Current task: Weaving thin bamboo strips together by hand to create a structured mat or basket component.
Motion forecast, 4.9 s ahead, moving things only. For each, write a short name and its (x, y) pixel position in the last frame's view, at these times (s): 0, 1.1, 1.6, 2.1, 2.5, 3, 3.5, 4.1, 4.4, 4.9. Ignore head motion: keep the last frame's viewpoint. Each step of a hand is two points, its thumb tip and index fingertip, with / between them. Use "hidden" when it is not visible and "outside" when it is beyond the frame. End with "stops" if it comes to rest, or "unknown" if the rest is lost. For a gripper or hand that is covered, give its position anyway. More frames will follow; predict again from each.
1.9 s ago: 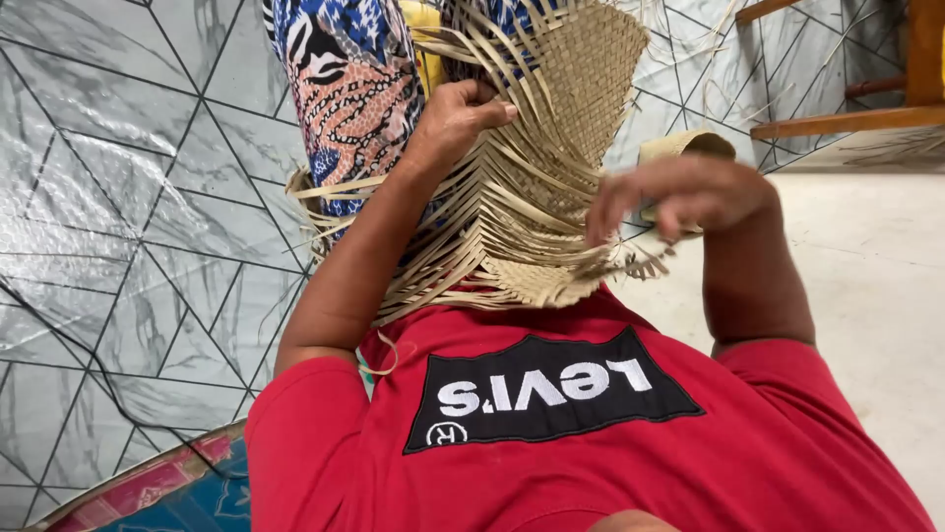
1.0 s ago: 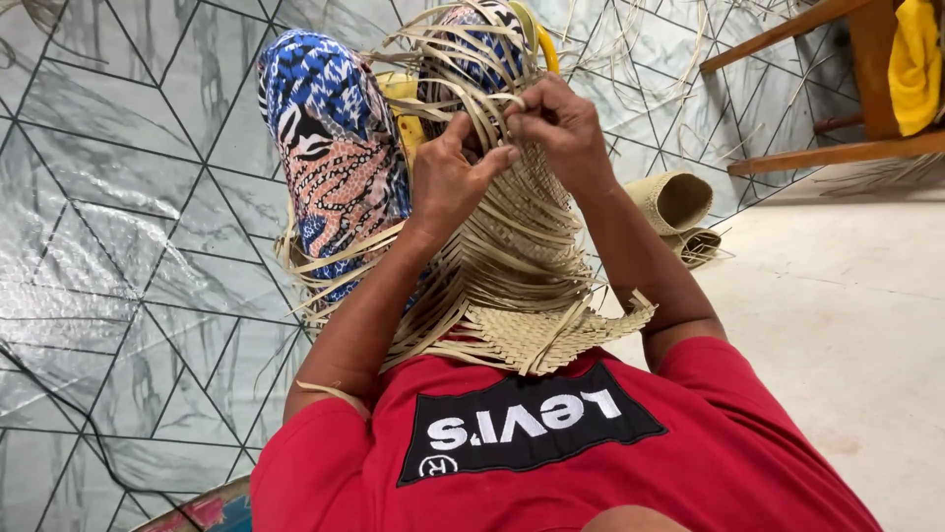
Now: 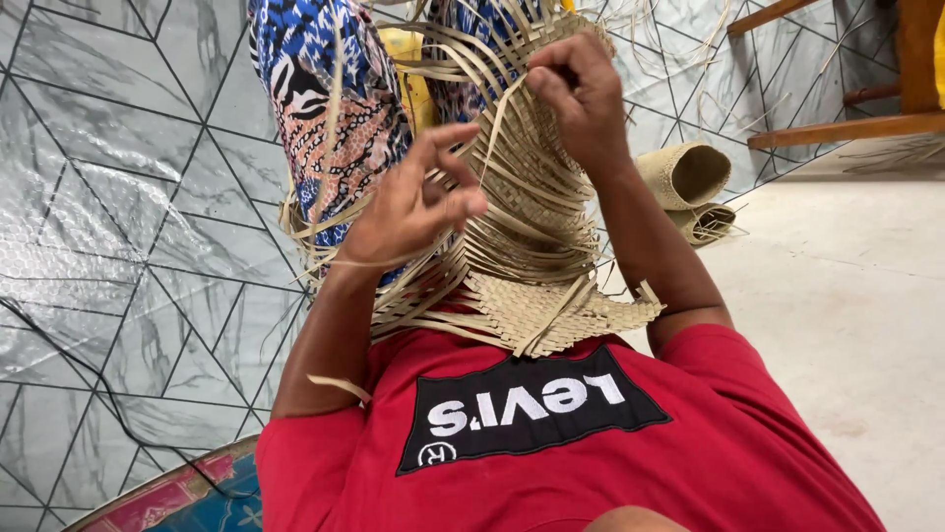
partly woven bamboo mat: (529, 207) (499, 196) (511, 194) (511, 195) (511, 195) (506, 204) (511, 193) (518, 198) stops
left hand: (484, 196)/(475, 126) (293, 187)/(289, 160) (482, 97)/(474, 104) (472, 112)/(472, 105) (479, 107)/(481, 100) (471, 95)/(474, 90) (477, 85)/(471, 92) (509, 88)/(493, 92) (484, 99)/(482, 100) (486, 97)/(488, 103)
right hand: (534, 69)/(536, 74) (497, 69)/(513, 60) (530, 53)/(531, 48) (519, 69)/(531, 55) (475, 70)/(487, 74) (488, 119)/(491, 128) (667, 110)/(682, 96) (506, 74)/(528, 96) (532, 67)/(541, 79) (492, 81)/(502, 83)

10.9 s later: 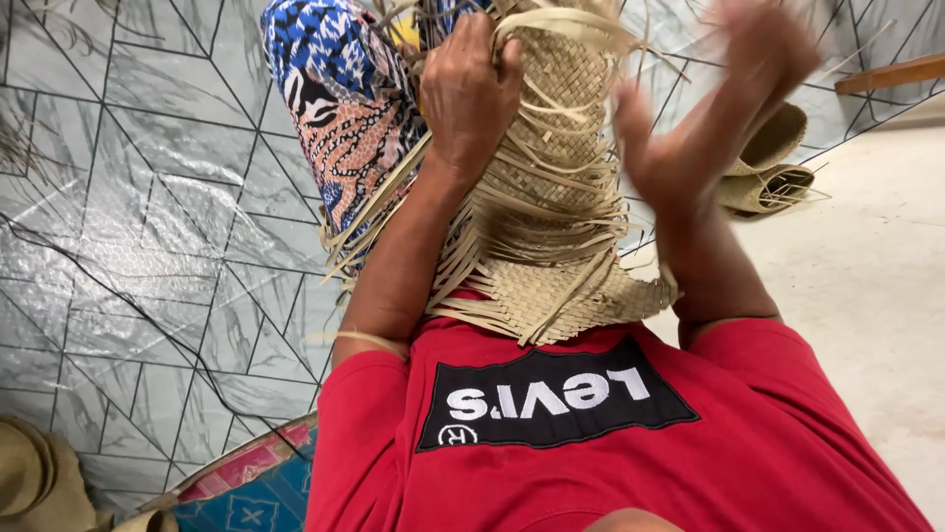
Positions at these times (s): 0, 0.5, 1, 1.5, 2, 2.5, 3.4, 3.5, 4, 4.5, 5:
partly woven bamboo mat: (539, 180) (513, 184) (507, 176) (519, 179) (516, 180) (526, 186) (523, 180) (526, 179) (512, 192) (498, 196) (500, 193)
right hand: (616, 74)/(689, 65) (493, 132)/(521, 62) (504, 125)/(527, 47) (512, 89)/(523, 44) (559, 49)/(580, 31) (627, 132)/(623, 130) (729, 95)/(729, 104) (793, 99)/(790, 115) (542, 132)/(558, 67) (492, 149)/(506, 88) (519, 86)/(519, 79)

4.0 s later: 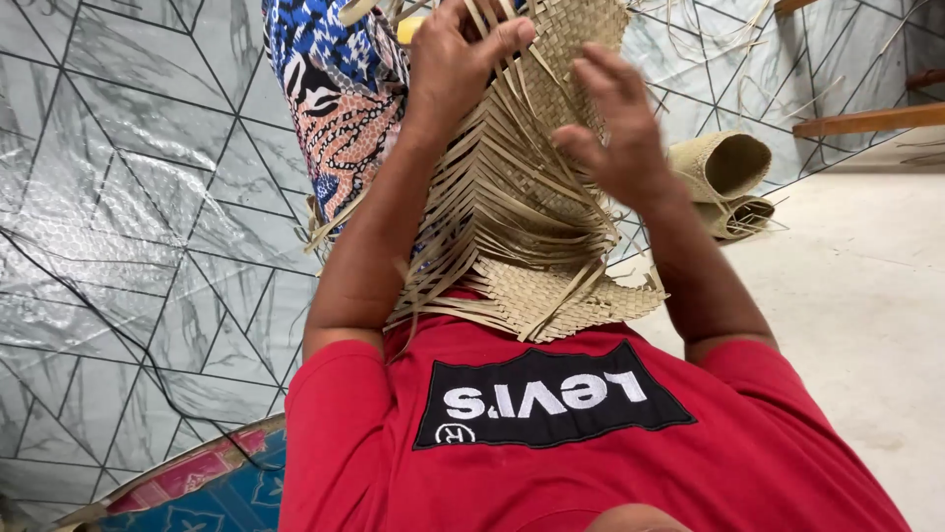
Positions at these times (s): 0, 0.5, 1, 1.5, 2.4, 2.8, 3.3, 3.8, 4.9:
partly woven bamboo mat: (524, 180) (510, 184) (512, 181) (519, 174) (527, 177) (542, 199) (559, 171) (552, 187) (539, 176)
left hand: (530, 30)/(504, 33) outside/(434, 33) (481, 56)/(460, 88) (477, 60)/(482, 74) (520, 56)/(511, 70) (523, 28)/(506, 61) (450, 89)/(447, 129) (562, 126)/(558, 64) (494, 67)/(483, 81)
right hand: (559, 124)/(579, 64) (505, 138)/(530, 76) (546, 73)/(544, 68) (529, 38)/(527, 29) (524, 18)/(535, 33) (471, 155)/(490, 151) (605, 27)/(606, 17) (553, 45)/(557, 20) (540, 48)/(555, 17)

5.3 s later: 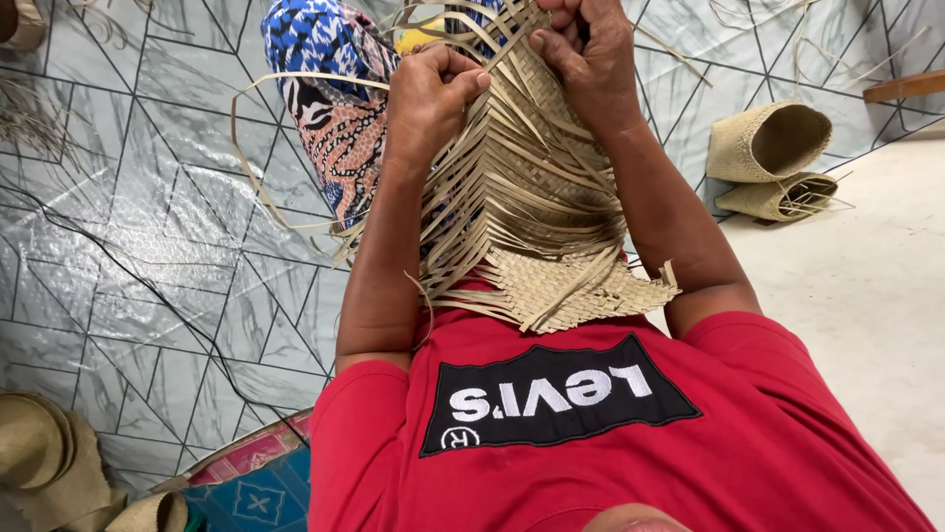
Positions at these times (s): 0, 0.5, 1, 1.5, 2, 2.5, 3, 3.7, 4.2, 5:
partly woven bamboo mat: (534, 174) (533, 175) (532, 176) (532, 178) (524, 182) (520, 175) (520, 181) (515, 175) (518, 177) (513, 192)
left hand: (487, 78)/(477, 80) (454, 76)/(433, 17) (478, 62)/(468, 72) (481, 80)/(472, 87) (470, 72)/(466, 77) (472, 58)/(474, 71) (482, 70)/(474, 82) (474, 65)/(464, 74) (484, 74)/(475, 87) (475, 105)/(475, 100)
right hand: (533, 40)/(544, 9) (535, 37)/(550, 23) (533, 39)/(548, 27) (529, 41)/(546, 35) (505, 40)/(542, 26) (507, 36)/(541, 11) (532, 59)/(542, 34) (555, 187)/(571, 194) (554, 262)/(530, 223) (498, 77)/(491, 81)

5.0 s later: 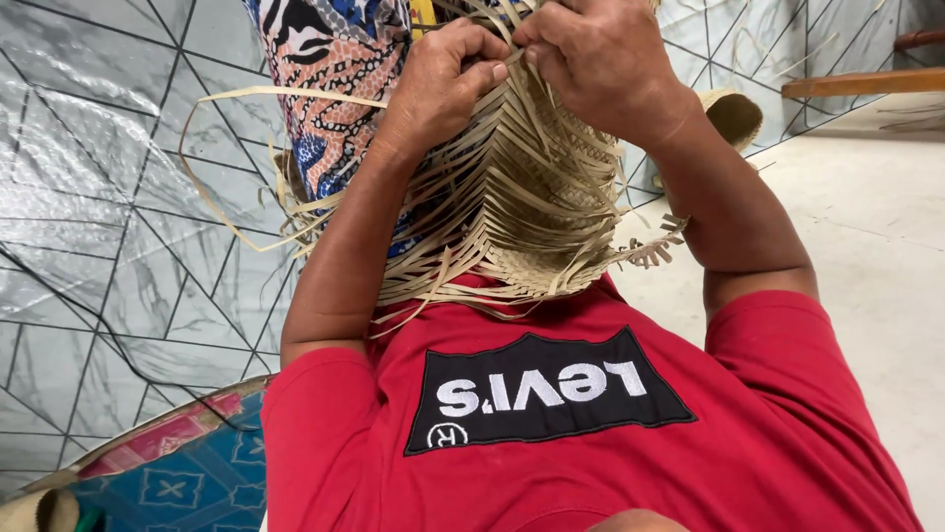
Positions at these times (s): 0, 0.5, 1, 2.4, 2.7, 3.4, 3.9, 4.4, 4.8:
left hand: (500, 69)/(501, 64) (500, 72)/(502, 64) (489, 67)/(486, 69) (499, 61)/(494, 67) (497, 52)/(491, 60) (512, 61)/(512, 66) (511, 40)/(503, 49) (509, 52)/(503, 61) (500, 49)/(510, 47)
right hand: (539, 41)/(533, 44) (514, 88)/(538, 91) (528, 71)/(543, 70) (523, 95)/(526, 98) (583, 119)/(594, 106) (531, 88)/(551, 98) (649, 94)/(624, 69) (527, 13)/(535, 30) (512, 54)/(541, 53)

